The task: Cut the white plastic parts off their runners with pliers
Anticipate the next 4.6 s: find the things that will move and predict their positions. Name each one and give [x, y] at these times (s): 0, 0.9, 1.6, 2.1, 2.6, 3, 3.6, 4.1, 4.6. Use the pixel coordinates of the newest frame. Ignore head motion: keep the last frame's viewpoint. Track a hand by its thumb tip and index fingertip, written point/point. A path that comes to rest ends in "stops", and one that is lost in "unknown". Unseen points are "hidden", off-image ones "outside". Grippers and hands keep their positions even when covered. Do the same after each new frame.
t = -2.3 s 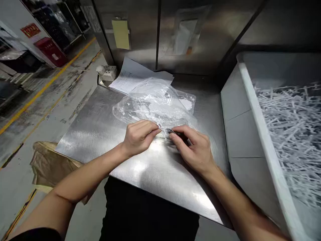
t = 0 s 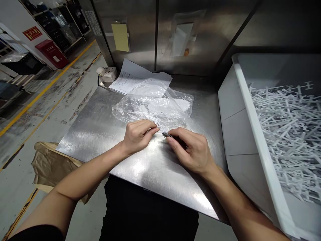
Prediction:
small black cutting pliers: [173, 137] [172, 132] [173, 136] [174, 136] [174, 130] [176, 128] [177, 130] [177, 131] [179, 133]
white plastic runner with small parts: [159, 128] [161, 129] [160, 129] [160, 129] [162, 129] [164, 133] [165, 136] [160, 128] [165, 134]
left hand: [159, 127]/[157, 131] [160, 129]/[158, 132] [158, 127]/[156, 131] [159, 128]/[157, 132] [160, 128]/[158, 130] [163, 133]/[162, 136] [164, 135]/[163, 138] [158, 128]/[160, 130] [162, 134]/[163, 137]
right hand: [168, 137]/[167, 139] [169, 130]/[170, 137] [168, 135]/[167, 137] [168, 136]/[166, 138] [173, 127]/[173, 134] [175, 127]/[174, 133] [174, 129]/[172, 133] [174, 130]/[172, 132] [174, 133]/[171, 133]

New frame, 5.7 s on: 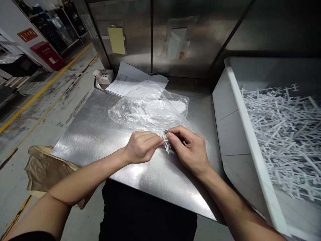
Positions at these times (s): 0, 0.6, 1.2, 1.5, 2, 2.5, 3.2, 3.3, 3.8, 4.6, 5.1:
white plastic runner with small parts: [165, 141] [165, 140] [165, 141] [165, 142] [166, 141] [158, 131] [161, 136] [161, 136] [163, 139] stops
left hand: [162, 142]/[160, 145] [161, 140]/[160, 143] [160, 141]/[159, 145] [158, 140]/[157, 146] [164, 142]/[161, 144] [156, 132]/[155, 137] [160, 138]/[158, 143] [160, 138]/[157, 143] [161, 141]/[159, 146] [162, 142]/[160, 147] [164, 141]/[163, 143]
right hand: [168, 133]/[166, 137] [168, 134]/[167, 138] [167, 135]/[166, 139] [166, 136]/[166, 139] [166, 132]/[168, 140] [171, 128]/[171, 135] [168, 133]/[165, 135] [169, 133]/[165, 135] [170, 134]/[167, 135] [168, 135]/[166, 136] [169, 131]/[168, 137]

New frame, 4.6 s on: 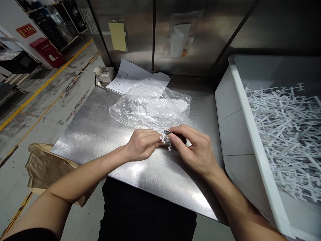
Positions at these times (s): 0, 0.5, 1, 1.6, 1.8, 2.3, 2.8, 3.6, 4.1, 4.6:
white plastic runner with small parts: [166, 139] [167, 139] [166, 139] [166, 139] [167, 139] [165, 134] [159, 128] stops
left hand: [163, 141]/[161, 146] [166, 140]/[164, 142] [163, 139]/[162, 143] [165, 139]/[161, 143] [166, 140]/[161, 144] [161, 135]/[161, 138] [158, 130]/[156, 137] [158, 130]/[155, 137] [157, 130]/[154, 138] [156, 127]/[154, 135]

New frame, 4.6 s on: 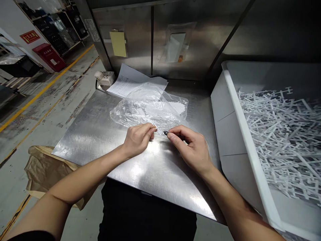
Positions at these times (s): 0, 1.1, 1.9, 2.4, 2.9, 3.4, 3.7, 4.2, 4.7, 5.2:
small black cutting pliers: [172, 135] [168, 136] [171, 134] [164, 135] [162, 130] [162, 132] [166, 130] [168, 127] [169, 135] [167, 136]
white plastic runner with small parts: [157, 130] [158, 132] [148, 131] hidden hidden hidden hidden hidden hidden hidden
white plastic runner with small parts: hidden hidden hidden hidden hidden hidden hidden [153, 132] [159, 141] [159, 143]
left hand: [155, 128]/[153, 137] [156, 131]/[156, 136] [144, 133]/[145, 139] unknown
right hand: [169, 134]/[167, 137] [165, 135]/[164, 140] [171, 134]/[169, 136] [162, 136]/[160, 138] [154, 133]/[157, 127] [155, 134]/[157, 131] [160, 131]/[161, 128] [166, 130]/[165, 130] [165, 135]/[162, 135] [163, 136]/[160, 137]

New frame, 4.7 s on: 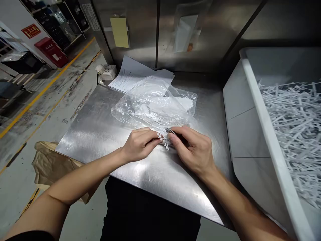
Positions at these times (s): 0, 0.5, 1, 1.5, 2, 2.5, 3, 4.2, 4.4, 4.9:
white plastic runner with small parts: [164, 140] [164, 142] [166, 138] [164, 140] [165, 141] [165, 137] [157, 129] stops
left hand: [162, 139]/[161, 141] [162, 141]/[163, 143] [163, 140]/[163, 140] [161, 138]/[163, 140] [159, 139]/[159, 145] [161, 138]/[162, 139] [155, 132]/[158, 136] [154, 133]/[155, 140] [156, 133]/[155, 140] [155, 130]/[154, 137]
right hand: [171, 134]/[168, 134] [169, 135]/[166, 136] [169, 131]/[167, 135] [167, 137]/[165, 138] [167, 137]/[165, 140] [168, 131]/[167, 137] [174, 130]/[173, 133] [170, 135]/[168, 138] [170, 135]/[167, 139] [168, 136]/[168, 141]

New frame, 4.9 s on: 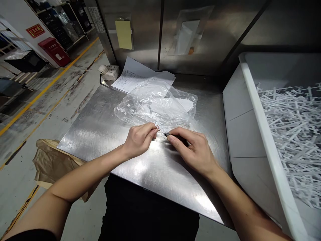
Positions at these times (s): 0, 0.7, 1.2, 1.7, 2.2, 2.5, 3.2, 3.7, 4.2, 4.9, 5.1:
white plastic runner with small parts: [160, 130] [159, 131] [161, 133] [166, 140] [166, 140] [166, 141] [166, 140] [165, 142] [167, 141] [160, 130] [160, 131]
left hand: [156, 129]/[155, 137] [156, 130]/[155, 137] [158, 132]/[158, 136] [163, 140]/[161, 143] [163, 141]/[162, 144] [163, 142]/[162, 145] [162, 141]/[160, 145] [161, 140]/[160, 145] [163, 142]/[161, 145] [156, 130]/[154, 138] [156, 130]/[155, 138]

